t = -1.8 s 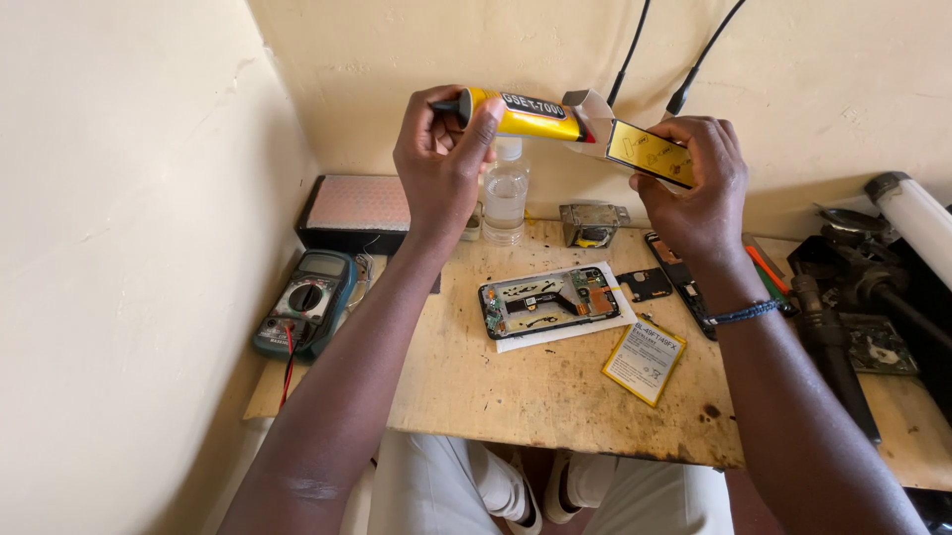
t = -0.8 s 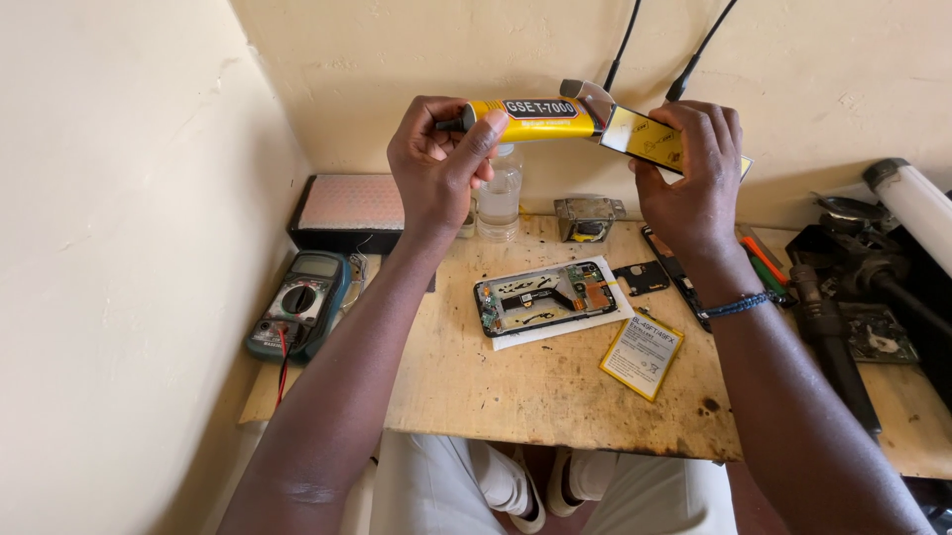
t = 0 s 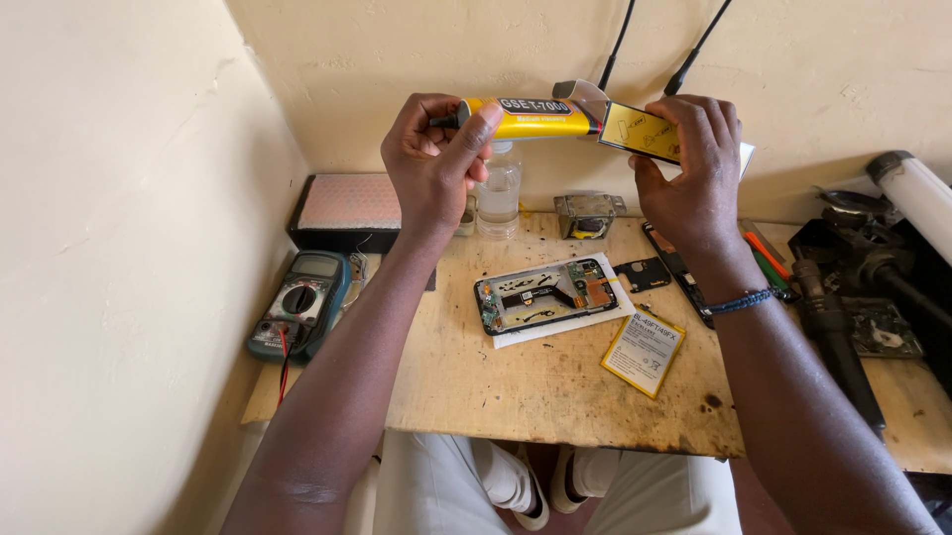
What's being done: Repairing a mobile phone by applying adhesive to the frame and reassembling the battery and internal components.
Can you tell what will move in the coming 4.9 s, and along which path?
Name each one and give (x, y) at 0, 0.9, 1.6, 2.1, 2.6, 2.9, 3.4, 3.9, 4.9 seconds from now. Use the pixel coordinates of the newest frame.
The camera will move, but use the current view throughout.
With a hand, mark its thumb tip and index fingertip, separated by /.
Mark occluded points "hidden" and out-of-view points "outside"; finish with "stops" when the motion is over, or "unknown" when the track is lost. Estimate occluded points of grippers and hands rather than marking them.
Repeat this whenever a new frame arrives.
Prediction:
yellow T-7000 glue tube: (521, 119) (517, 130) (538, 142) hidden hidden hidden hidden hidden hidden
yellow cardboard glue box: (669, 140) (661, 145) (634, 157) (634, 160) (635, 171) (636, 179) (621, 186) stops
yellow-edged phone battery: (644, 351) (644, 351) (644, 351) (644, 351) (644, 351) (644, 351) (644, 351) (648, 349) (575, 260)
left hand: (491, 109)/(471, 121) (483, 104)/(465, 118) (509, 113)/(498, 118) (548, 160)/(554, 139) (553, 169)/(560, 157) (575, 199)/(579, 204) (638, 330)/(637, 288) (629, 394)/(655, 295) (577, 255)/(573, 214)
right hand: (642, 159)/(652, 107) (633, 166)/(634, 112) (623, 174)/(620, 116) (613, 175)/(614, 124) (608, 188)/(608, 136) (617, 195)/(609, 151) (588, 196)/(590, 153) (619, 161)/(615, 151) (609, 207)/(590, 189)

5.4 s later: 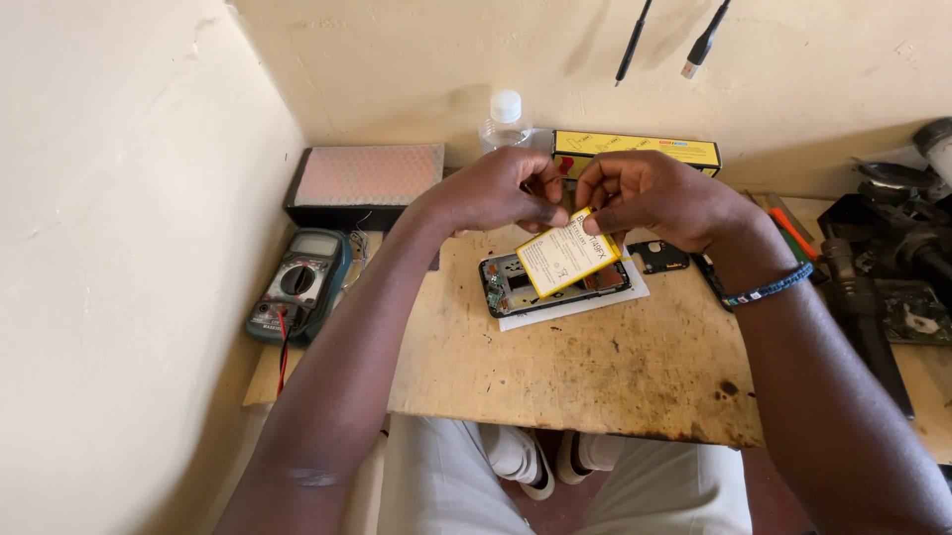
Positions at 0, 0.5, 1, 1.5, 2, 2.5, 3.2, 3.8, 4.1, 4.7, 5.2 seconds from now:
yellow-edged phone battery: (568, 254) (563, 267) (557, 270) (544, 279) (543, 279) (557, 278) (564, 241) (599, 224) (601, 225) (596, 178) (601, 185)
open phone frame with circuit board: (553, 285) (553, 285) (553, 285) (553, 285) (553, 285) (567, 275) (574, 234) (616, 200) (615, 198) (593, 154) (601, 159)
left hand: (568, 222)/(556, 201) (533, 241)/(525, 245) (523, 251)/(528, 254) (522, 250)/(530, 248) (529, 254)/(532, 257) (583, 317)/(553, 247) (603, 273)/(557, 202) (590, 137)/(594, 158) (589, 140)/(584, 163) (549, 107)/(543, 127) (553, 113)/(547, 132)
right hand: (588, 225)/(579, 200) (578, 248)/(569, 231) (585, 296)/(565, 232) (570, 303)/(528, 248) (561, 297)/(523, 247) (615, 244)/(618, 240) (591, 221)/(588, 194) (600, 169)/(605, 126) (600, 164)/(601, 119) (565, 164)/(558, 136) (578, 155)/(562, 137)

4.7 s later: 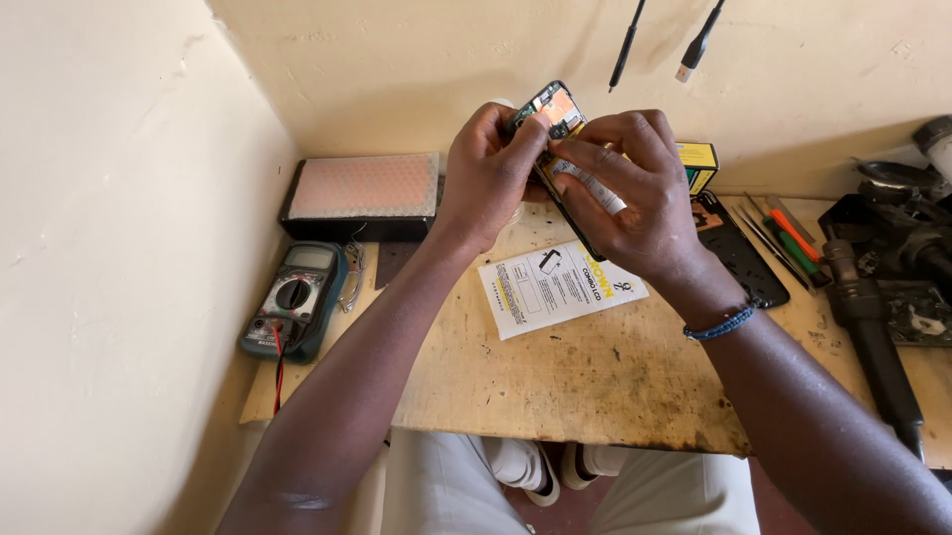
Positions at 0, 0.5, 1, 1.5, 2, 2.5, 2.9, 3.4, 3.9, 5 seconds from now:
yellow-edged phone battery: (589, 187) (595, 195) (585, 180) (586, 178) (594, 189) (605, 176) (615, 223) (572, 267) (597, 283) (605, 299)
open phone frame with circuit board: (580, 172) (586, 177) (582, 170) (579, 167) (584, 176) (594, 168) (601, 224) (561, 271) (580, 284) (592, 302)
small black motherboard cover: (670, 265) (670, 265) (670, 265) (670, 265) (670, 265) (670, 265) (670, 265) (670, 265) (670, 265) (689, 256)
left hand: (541, 116)/(536, 136) (545, 122)/(540, 141) (543, 114)/(540, 133) (538, 114)/(536, 131) (539, 119)/(518, 146) (548, 137)/(528, 149) (543, 187)/(521, 242) (514, 286)/(492, 268) (533, 259)/(533, 258) (538, 267)/(543, 271)
right hand: (558, 174)/(550, 147) (571, 165)/(554, 147) (583, 162)/(545, 149) (595, 153)/(542, 148) (631, 124)/(617, 112) (594, 232)/(599, 142) (630, 269)/(594, 204) (592, 304)/(542, 239) (629, 278)/(591, 240) (685, 275)/(660, 237)

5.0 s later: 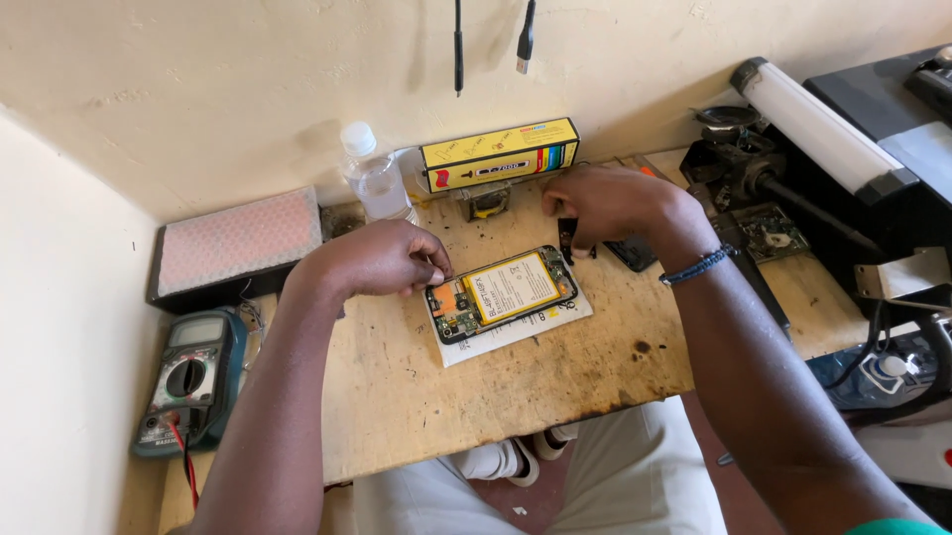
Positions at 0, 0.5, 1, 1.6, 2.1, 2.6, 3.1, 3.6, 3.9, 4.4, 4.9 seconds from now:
yellow-edged phone battery: (510, 287) (510, 287) (510, 287) (510, 287) (510, 287) (510, 287) (514, 294) (520, 318) stops
open phone frame with circuit board: (500, 293) (500, 293) (500, 293) (500, 293) (500, 293) (500, 293) (504, 301) (510, 323) stops
small black motherboard cover: (568, 238) (562, 234) (561, 236) (544, 228) (472, 239) (567, 323) stops
black phone back housing with copper patch: (625, 247) (625, 247) (625, 247) (625, 247) (625, 247) (625, 247) (625, 247) (603, 222) (604, 232) (561, 245) (507, 259)
white printed paper sleeve: (510, 312) (510, 312) (510, 312) (510, 312) (510, 312) (510, 312) (510, 312) (514, 341) stops
left hand: (440, 278)/(447, 280) (471, 318)/(470, 275) (471, 316)/(474, 276) (469, 279)/(475, 256) (479, 265)/(490, 202) (480, 246)/(477, 234) (498, 319)/(493, 272) (496, 297)/(502, 273) (469, 243)/(481, 222) (463, 248)/(474, 246) (446, 256)/(431, 272)
right hand: (581, 248)/(551, 217) (566, 247)/(549, 214) (570, 243)/(547, 222) (557, 215)/(541, 202) (508, 215)/(501, 198) (536, 213)/(529, 206) (597, 200)/(600, 198) (580, 218)/(611, 199) (582, 238)/(599, 183) (540, 282)/(517, 203) (482, 288)/(472, 234)

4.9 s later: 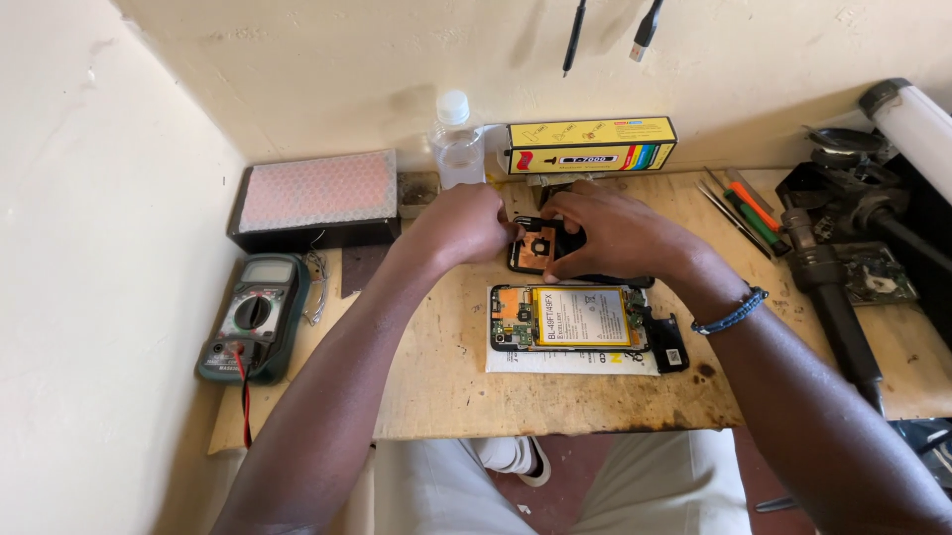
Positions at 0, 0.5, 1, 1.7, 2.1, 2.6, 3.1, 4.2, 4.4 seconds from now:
yellow-edged phone battery: (580, 317) (580, 317) (580, 317) (607, 291) (550, 298) stops
open phone frame with circuit board: (568, 318) (568, 318) (568, 318) (574, 295) (550, 302) stops
small black motherboard cover: (666, 342) (666, 342) (666, 342) (656, 312) (663, 311) (583, 172) (551, 204) (561, 228) (562, 236)
black phone back housing with copper patch: (582, 253) (573, 251) (577, 249) (581, 230) (572, 231) stops
white printed paper sleeve: (571, 339) (571, 339) (571, 339) (565, 319) stops
left hand: (516, 240)/(497, 254) (490, 237)/(477, 266) (579, 398)/(586, 286) (607, 341)/(618, 249) (658, 328)/(649, 326) (548, 160)/(569, 158) (531, 174)/(560, 161) (520, 279)/(512, 277) (516, 288)/(515, 265)
right hand: (548, 278)/(545, 222) (654, 230)/(655, 236) (654, 224)/(664, 230) (668, 225)/(672, 231) (655, 228)/(665, 232) (613, 230)/(579, 138) (559, 246)/(554, 189) (580, 261)/(563, 212) (582, 270)/(564, 223)

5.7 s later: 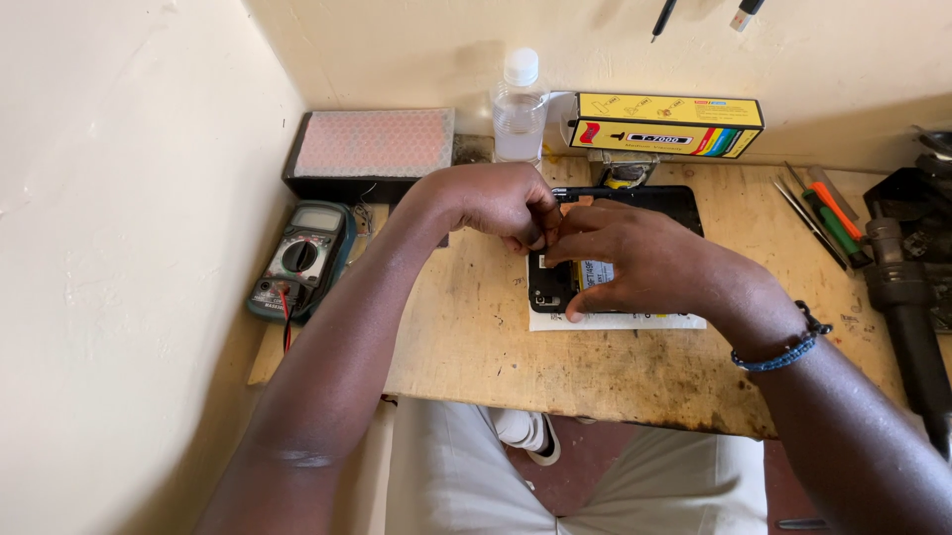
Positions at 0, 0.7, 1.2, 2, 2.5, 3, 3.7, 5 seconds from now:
left hand: (528, 243)/(552, 253) (542, 264)/(553, 248) (538, 248)/(552, 245) (540, 242)/(553, 245) (542, 247)/(553, 246) (540, 279)/(553, 251) (543, 293)/(555, 256) (536, 257)/(550, 257)
right hand: (568, 318)/(547, 266) (565, 313)/(536, 254) (568, 313)/(542, 246) (570, 310)/(546, 254) (569, 316)/(549, 261) (561, 302)/(544, 261) (558, 301)/(542, 258) (563, 285)/(565, 261)

